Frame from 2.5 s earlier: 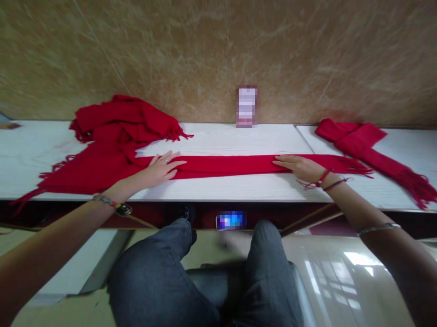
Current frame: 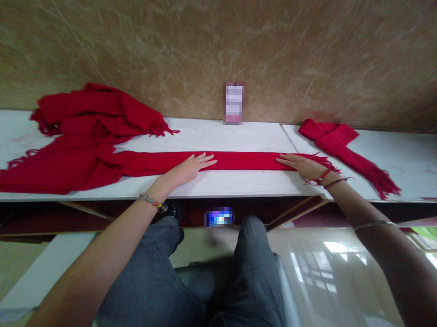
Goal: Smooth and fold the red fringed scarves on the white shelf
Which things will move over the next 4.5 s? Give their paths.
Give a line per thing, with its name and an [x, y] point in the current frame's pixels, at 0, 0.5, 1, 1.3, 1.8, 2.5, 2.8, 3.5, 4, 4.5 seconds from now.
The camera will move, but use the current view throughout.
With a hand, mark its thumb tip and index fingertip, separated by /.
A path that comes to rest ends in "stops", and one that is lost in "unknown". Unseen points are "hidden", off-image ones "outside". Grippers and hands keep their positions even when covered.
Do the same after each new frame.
long red fringed scarf: [163, 163] [163, 163] [163, 163] [163, 163] [163, 163] [163, 163] [163, 163] [163, 152] [165, 150] [161, 152]
left hand: [194, 167]/[216, 161] [190, 165]/[213, 160] [178, 164]/[203, 158] [205, 165]/[216, 154] [226, 167]/[231, 157] [208, 167]/[215, 160] [208, 166]/[215, 160] [250, 158]/[249, 155] [259, 155]/[257, 153] [259, 153]/[260, 153]
right hand: [297, 166]/[274, 159] [296, 165]/[273, 158] [310, 167]/[287, 158] [306, 166]/[287, 148] [286, 162]/[281, 154] [249, 161]/[244, 152] [268, 157]/[260, 149] [270, 155]/[261, 153] [267, 171]/[264, 173] [265, 167]/[263, 171]

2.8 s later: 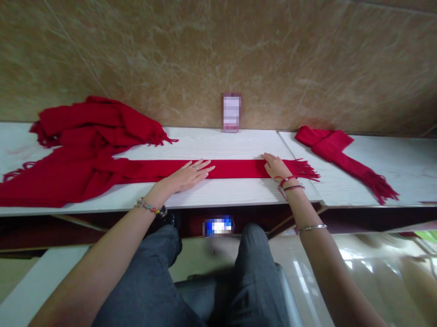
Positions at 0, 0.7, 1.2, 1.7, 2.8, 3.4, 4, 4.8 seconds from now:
long red fringed scarf: [157, 170] [162, 164] [164, 162] [160, 164] [126, 157] [125, 158] [130, 159] [168, 166]
left hand: [207, 175]/[214, 169] [249, 166]/[248, 162] [257, 162]/[255, 161] [258, 161]/[258, 161] [265, 134]/[266, 132] [264, 129]/[257, 124] [255, 150]/[258, 139] [260, 179]/[263, 162]
right hand: [266, 164]/[258, 156] [268, 163]/[260, 161] [265, 178]/[263, 181] [264, 175]/[262, 179] [269, 145]/[268, 138] [273, 140]/[271, 130] [273, 130]/[269, 128] [279, 160]/[284, 163]

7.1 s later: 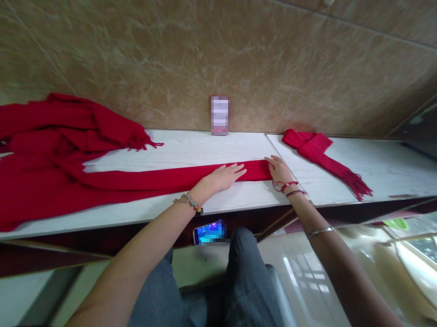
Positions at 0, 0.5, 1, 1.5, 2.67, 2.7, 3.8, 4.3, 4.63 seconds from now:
right hand: [270, 164]/[263, 158] [258, 172]/[250, 167] [270, 168]/[262, 163] [252, 170]/[245, 163] [247, 179]/[238, 168] [247, 179]/[239, 168] [261, 171]/[254, 163] [261, 168]/[255, 167] [265, 169]/[260, 170]

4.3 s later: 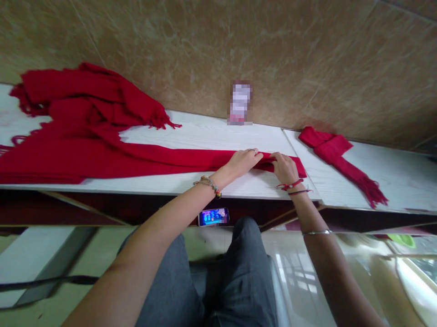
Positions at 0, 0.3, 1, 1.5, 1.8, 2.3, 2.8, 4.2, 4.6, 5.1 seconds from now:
left hand: [253, 158]/[256, 159] [247, 160]/[247, 164] [260, 165]/[259, 160] [257, 158]/[259, 161] [256, 157]/[258, 160] [261, 157]/[262, 160] [260, 157]/[263, 158] [262, 166]/[266, 158] [259, 167]/[262, 159] [254, 167]/[259, 159]
right hand: [274, 162]/[268, 160] [278, 163]/[273, 164] [276, 160]/[274, 160] [287, 165]/[283, 159] [287, 164]/[281, 161] [282, 164]/[276, 159] [279, 162]/[272, 160] [278, 160]/[274, 153] [285, 162]/[279, 154] [271, 156]/[267, 150]

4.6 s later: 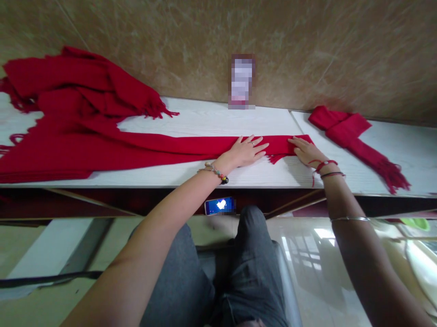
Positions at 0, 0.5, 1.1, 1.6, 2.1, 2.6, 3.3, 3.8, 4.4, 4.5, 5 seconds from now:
left hand: [264, 154]/[267, 145] [259, 154]/[264, 146] [249, 155]/[254, 147] [248, 161]/[254, 150] [244, 158]/[250, 150] [240, 154]/[245, 145] [235, 149]/[240, 142] [235, 151]/[234, 140] [228, 153]/[223, 141] [228, 154]/[223, 142] [224, 154]/[222, 144]
right hand: [293, 147]/[286, 139] [277, 142]/[273, 135] [283, 142]/[278, 136] [283, 143]/[279, 138] [269, 148]/[263, 141] [265, 149]/[260, 143] [261, 149]/[255, 140] [247, 151]/[240, 141] [241, 152]/[236, 143] [241, 153]/[235, 146] [242, 153]/[235, 146]

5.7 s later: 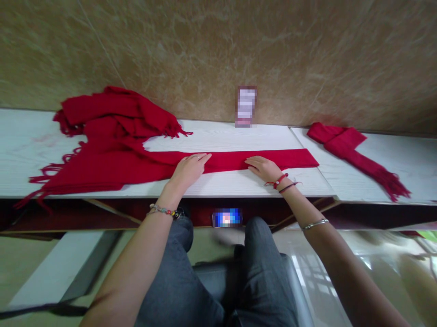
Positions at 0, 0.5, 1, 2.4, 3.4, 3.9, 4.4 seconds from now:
long red fringed scarf: [178, 163] [180, 164] [179, 163] [181, 168] [182, 167] [197, 162] [198, 162]
left hand: [202, 164]/[210, 155] [189, 164]/[196, 158] [199, 159]/[202, 155] [227, 173]/[229, 167] [223, 169]/[225, 160] [234, 164]/[235, 157] [230, 166]/[231, 163]
right hand: [249, 166]/[242, 164] [250, 167]/[243, 163] [251, 165]/[243, 160] [249, 168]/[242, 161] [272, 156]/[269, 149] [284, 153]/[281, 148] [256, 165]/[251, 162]

